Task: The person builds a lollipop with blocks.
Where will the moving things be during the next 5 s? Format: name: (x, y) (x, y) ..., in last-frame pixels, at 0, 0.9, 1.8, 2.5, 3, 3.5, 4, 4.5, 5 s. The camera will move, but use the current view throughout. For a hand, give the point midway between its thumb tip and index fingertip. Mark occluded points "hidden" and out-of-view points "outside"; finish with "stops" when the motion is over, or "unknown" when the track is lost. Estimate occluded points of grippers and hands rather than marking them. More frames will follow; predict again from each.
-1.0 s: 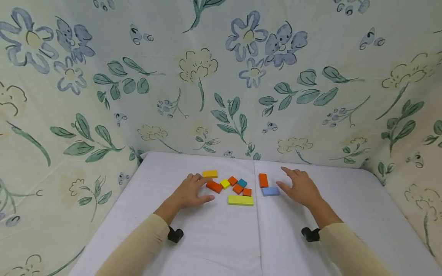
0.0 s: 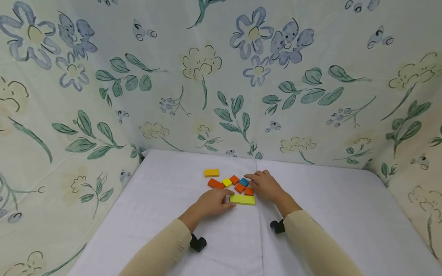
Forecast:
long yellow block: (242, 200) (241, 204) (243, 215) stops
teal square block: (244, 182) (245, 182) (247, 182) (247, 182) (248, 182) (245, 190) (242, 197) stops
left hand: (238, 202) (236, 208) (250, 218) stops
right hand: (250, 182) (249, 182) (250, 183) (251, 184) (254, 183) (249, 192) (247, 200) stops

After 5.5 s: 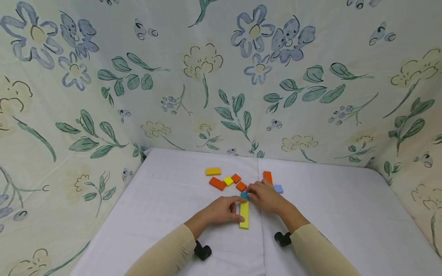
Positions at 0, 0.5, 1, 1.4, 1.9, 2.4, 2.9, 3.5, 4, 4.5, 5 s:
light blue rectangular block: (278, 189) (278, 189) (273, 190) (274, 190) (272, 191) (257, 192) (247, 196) (246, 192) stops
right hand: (250, 196) (272, 185) (284, 189) (283, 191) (281, 192) (267, 195) (255, 198) stops

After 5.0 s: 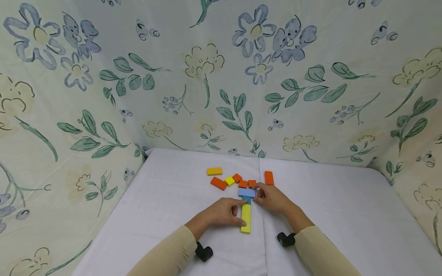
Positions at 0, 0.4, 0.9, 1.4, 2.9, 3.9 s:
right hand: (256, 197) (256, 194) (251, 184) (245, 183) stops

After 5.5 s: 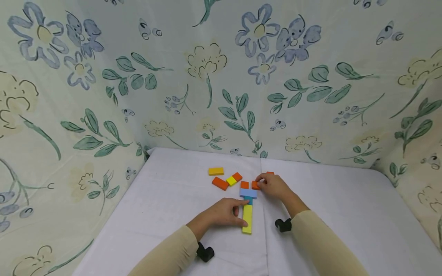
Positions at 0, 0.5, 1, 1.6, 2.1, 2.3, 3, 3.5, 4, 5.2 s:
orange rectangular block: (271, 173) (271, 173) hidden hidden hidden hidden (271, 179) (271, 178) (271, 180) (260, 183)
right hand: (260, 185) (263, 186) (263, 181) (258, 184) (257, 185) (257, 186) (271, 174) (277, 179) (274, 181) (265, 182)

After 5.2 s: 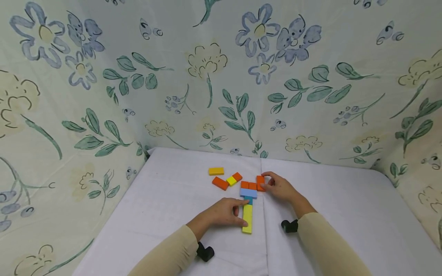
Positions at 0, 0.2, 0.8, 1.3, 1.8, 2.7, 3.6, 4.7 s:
orange rectangular block: (220, 183) (220, 183) (220, 183) (220, 183) (220, 182) (227, 196) (235, 186) (238, 181)
left hand: (253, 214) (253, 214) (253, 214) (239, 193) (222, 184) (231, 197) (238, 187) (241, 182)

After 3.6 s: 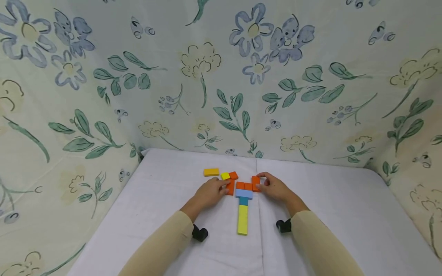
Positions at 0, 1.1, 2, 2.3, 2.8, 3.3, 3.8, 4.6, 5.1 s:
yellow square block: (225, 176) (225, 173) (226, 175) (225, 174) (224, 174) (224, 175) (229, 172) (247, 176) (249, 179)
left hand: (233, 187) (236, 182) (232, 178) (228, 177) (225, 176) (226, 176) (231, 174) (249, 178) (250, 179)

